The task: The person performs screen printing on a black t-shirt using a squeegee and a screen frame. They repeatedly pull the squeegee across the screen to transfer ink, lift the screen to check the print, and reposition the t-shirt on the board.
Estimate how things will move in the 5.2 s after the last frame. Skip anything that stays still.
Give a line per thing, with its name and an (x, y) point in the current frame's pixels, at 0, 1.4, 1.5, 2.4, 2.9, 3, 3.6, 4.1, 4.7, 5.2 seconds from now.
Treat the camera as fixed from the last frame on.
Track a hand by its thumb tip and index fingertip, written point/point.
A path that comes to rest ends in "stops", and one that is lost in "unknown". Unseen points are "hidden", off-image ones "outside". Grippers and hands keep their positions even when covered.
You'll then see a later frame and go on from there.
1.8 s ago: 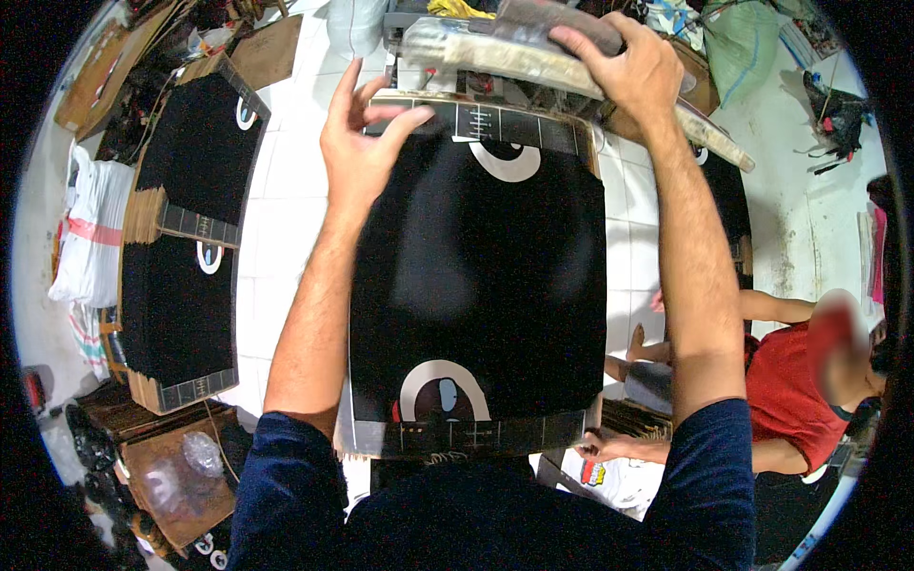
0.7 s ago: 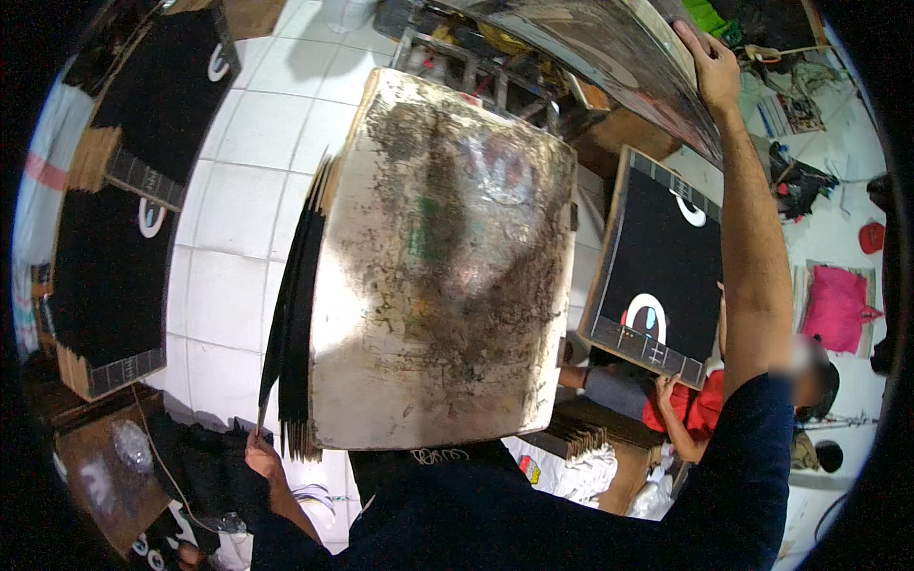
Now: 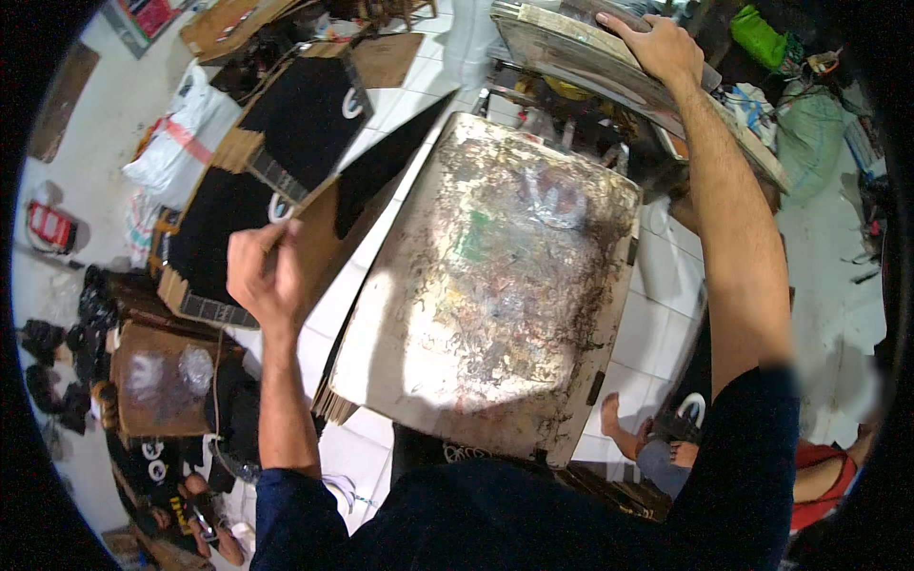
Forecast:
screen printing frame: (628, 79) (612, 73) (610, 73) (620, 78) (619, 79) (612, 83) (607, 66) (597, 140) (565, 196) (565, 199)
squeegee: (617, 17) (628, 22) (627, 27) hidden hidden hidden hidden (597, 129) (552, 211) (550, 202)
black t-shirt on board: (350, 200) (482, 271) (517, 286) (493, 308) (493, 299) (490, 297) (496, 292) (489, 284) stops
left hand: (291, 224)/(285, 225) (309, 329)/(316, 348) (336, 324)/(341, 343) (347, 360)/(327, 352) (348, 349)/(324, 333) (347, 347)/(323, 333) (352, 346)/(328, 331) (406, 129)/(454, 142) (465, 262)/(434, 209) (466, 262)/(436, 213)
right hand: (603, 26)/(643, 18) (612, 22)/(653, 37) (609, 22)/(651, 38) (600, 14)/(649, 26) outside/(654, 17) outside/(653, 14) outside/(652, 13) (554, 124)/(600, 114) (532, 208)/(544, 200) (541, 207)/(544, 198)

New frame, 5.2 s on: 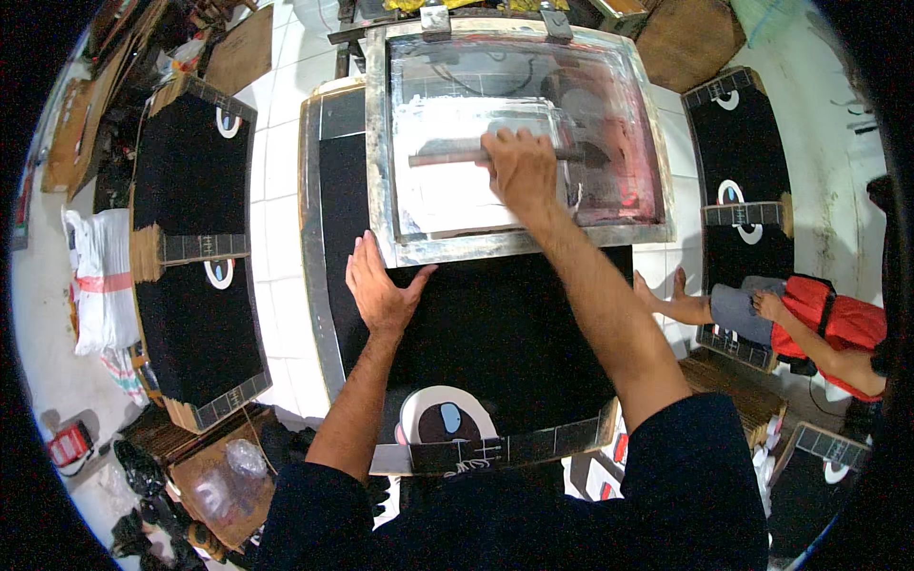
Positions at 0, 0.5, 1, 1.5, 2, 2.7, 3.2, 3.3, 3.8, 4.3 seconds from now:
screen printing frame: (517, 138) (509, 141) (514, 145) (520, 146) (509, 145) (522, 153) (599, 3) outside outside outside
squeegee: (500, 151) (490, 104) (503, 202) (502, 176) (490, 109) (511, 227) hidden hidden hidden hidden
black t-shirt on board: hidden hidden hidden hidden hidden hidden hidden hidden (355, 323) (305, 299)
left hand: (431, 268)/(367, 233) (430, 270)/(368, 235) (434, 264)/(364, 223) (428, 261)/(371, 229) (432, 265)/(373, 233) (427, 256)/(370, 224) (310, 222)/(255, 204) (297, 290)/(280, 288) (354, 410)/(347, 402) (286, 410)/(286, 404)
right hand: (491, 161)/(491, 149) (481, 104)/(485, 91) (503, 206)/(498, 197) (508, 183)/(500, 163) (491, 123)/(490, 92) (507, 241)/(509, 216) outside outside unknown

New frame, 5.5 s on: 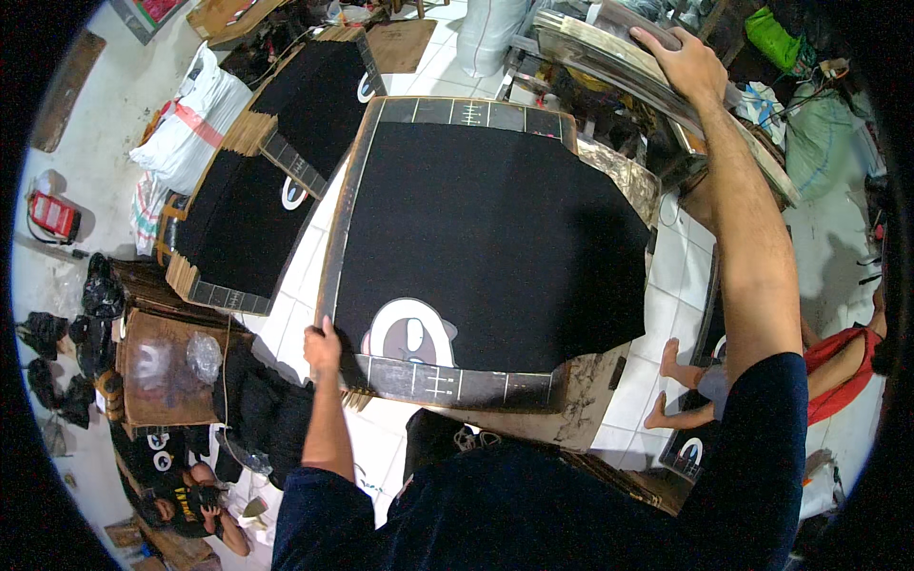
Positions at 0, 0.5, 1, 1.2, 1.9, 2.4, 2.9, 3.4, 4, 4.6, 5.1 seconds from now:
screen printing frame: (650, 93) (655, 84) (658, 104) (658, 99) (659, 97) (659, 96) (602, 187) (591, 186) (589, 186) (590, 190) (587, 194)
squeegee: (646, 31) hidden hidden hidden hidden (666, 58) (573, 223) (574, 219) (578, 190) (579, 208) (575, 215)
black t-shirt on board: (483, 250) (533, 268) (517, 295) (511, 292) (517, 288) (525, 274) stops
left hand: (328, 316)/(311, 328) (355, 320)/(360, 339) (363, 364)/(338, 349) (360, 367)/(333, 353) (368, 357)/(338, 338) (401, 330)/(363, 301) (476, 205)/(478, 219) (505, 254)/(473, 203) stops
right hand: (636, 38)/(670, 32) (644, 34)/(684, 41) (641, 27)/(682, 36) (640, 19)/(679, 27) unknown

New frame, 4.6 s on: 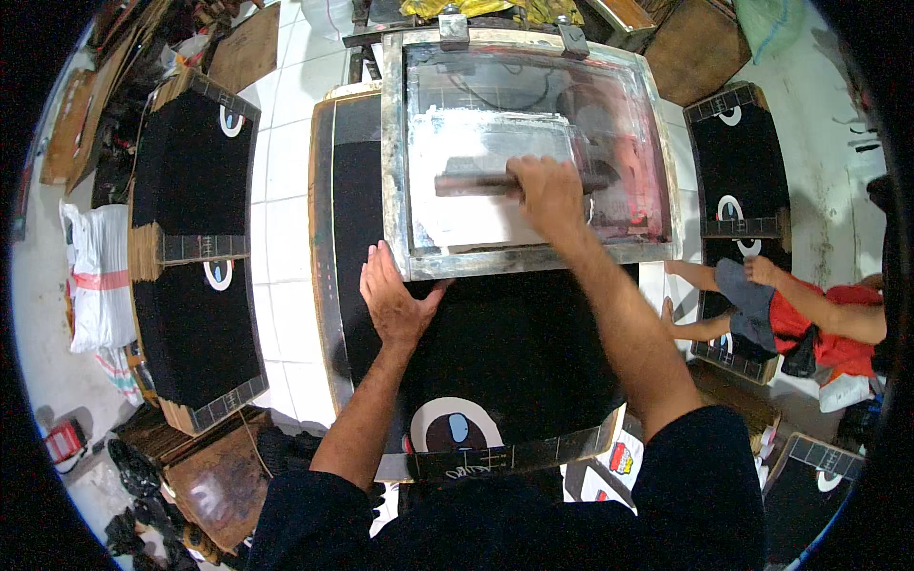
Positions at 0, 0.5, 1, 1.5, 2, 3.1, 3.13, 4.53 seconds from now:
screen printing frame: (526, 150) (524, 156) (532, 156) (527, 154) (528, 152) (585, 4) outside outside
squeegee: (520, 183) (519, 195) (522, 212) (525, 214) (513, 137) outside outside outside
left hand: (447, 281)/(381, 243) (447, 280)/(379, 242) (440, 274)/(377, 238) (442, 279)/(388, 248) (440, 278)/(387, 250) (326, 351)/(318, 346) (341, 374)/(334, 370) (376, 503)/(372, 505)
right hand: (519, 174)/(515, 168) (522, 196)/(514, 180) (526, 208)/(519, 200) (524, 217)/(520, 193) (510, 150)/(512, 128) outside outside outside

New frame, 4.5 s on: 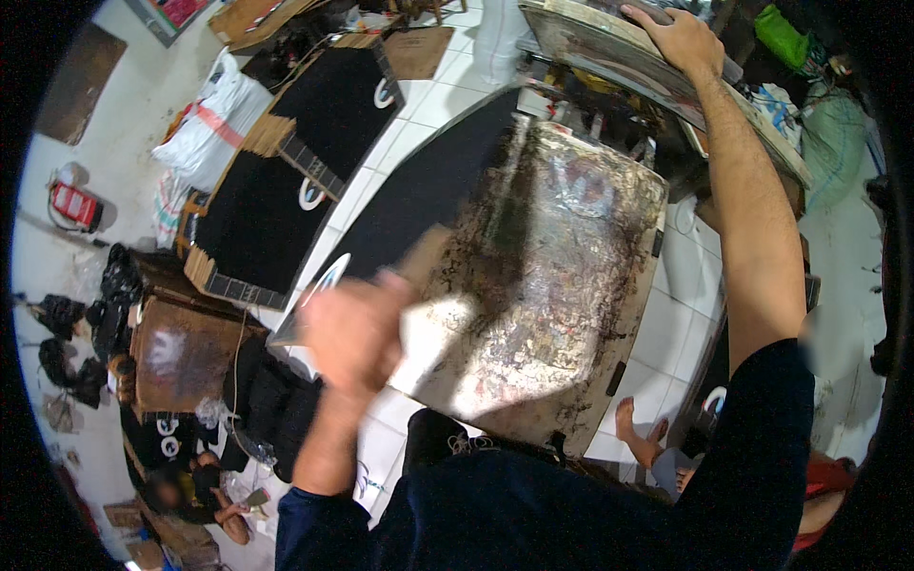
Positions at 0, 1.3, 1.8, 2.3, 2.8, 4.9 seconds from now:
screen printing frame: (650, 74) (656, 89) (655, 88) (655, 92) (642, 89) (653, 53)
black t-shirt on board: (407, 214) (543, 294) (517, 296) (520, 292) (518, 288) (533, 260)
left hand: (397, 298)/(396, 293) (374, 313)/(378, 333) (367, 343)/(348, 338) (375, 341)/(353, 330) (369, 338)/(349, 326) (597, 191)/(584, 154)
right hand: (628, 13)/(668, 22) (632, 28)/(671, 40) (630, 17)/(675, 31) outside/(680, 15) outside/(676, 6) outside

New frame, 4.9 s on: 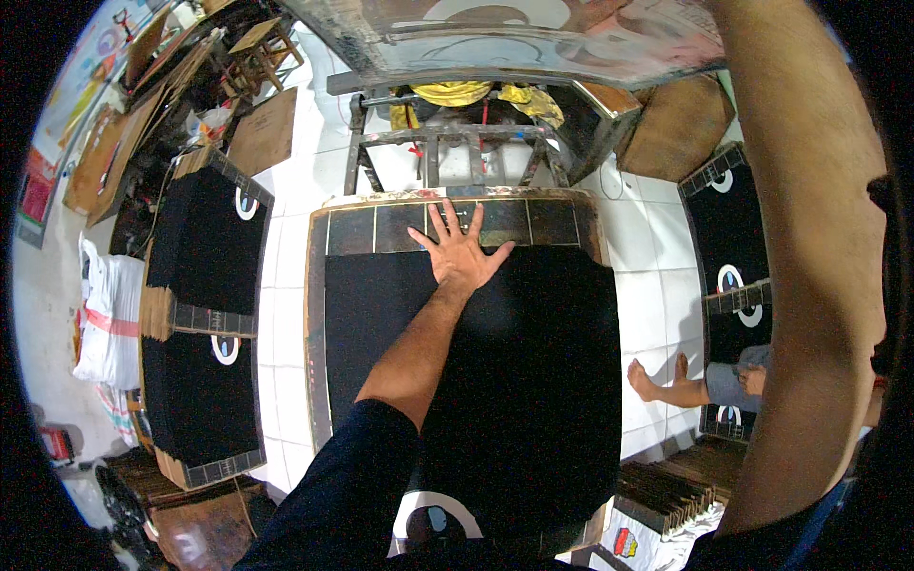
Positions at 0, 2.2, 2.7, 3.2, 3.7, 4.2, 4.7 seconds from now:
screen printing frame: (521, 36) hidden hidden (524, 59) (525, 254) (506, 261) (498, 257)
squeegee: hidden hidden hidden hidden (523, 297) (501, 308) (487, 220)
black t-shirt on board: (468, 371) (466, 376) (465, 374) (467, 375) (462, 389) stops
left hand: (509, 245)/(474, 202) (513, 287)/(494, 249) (493, 236)/(473, 202) (494, 233)/(468, 196) (328, 356)/(364, 316) (426, 379)/(366, 340) (429, 383)/(370, 345)

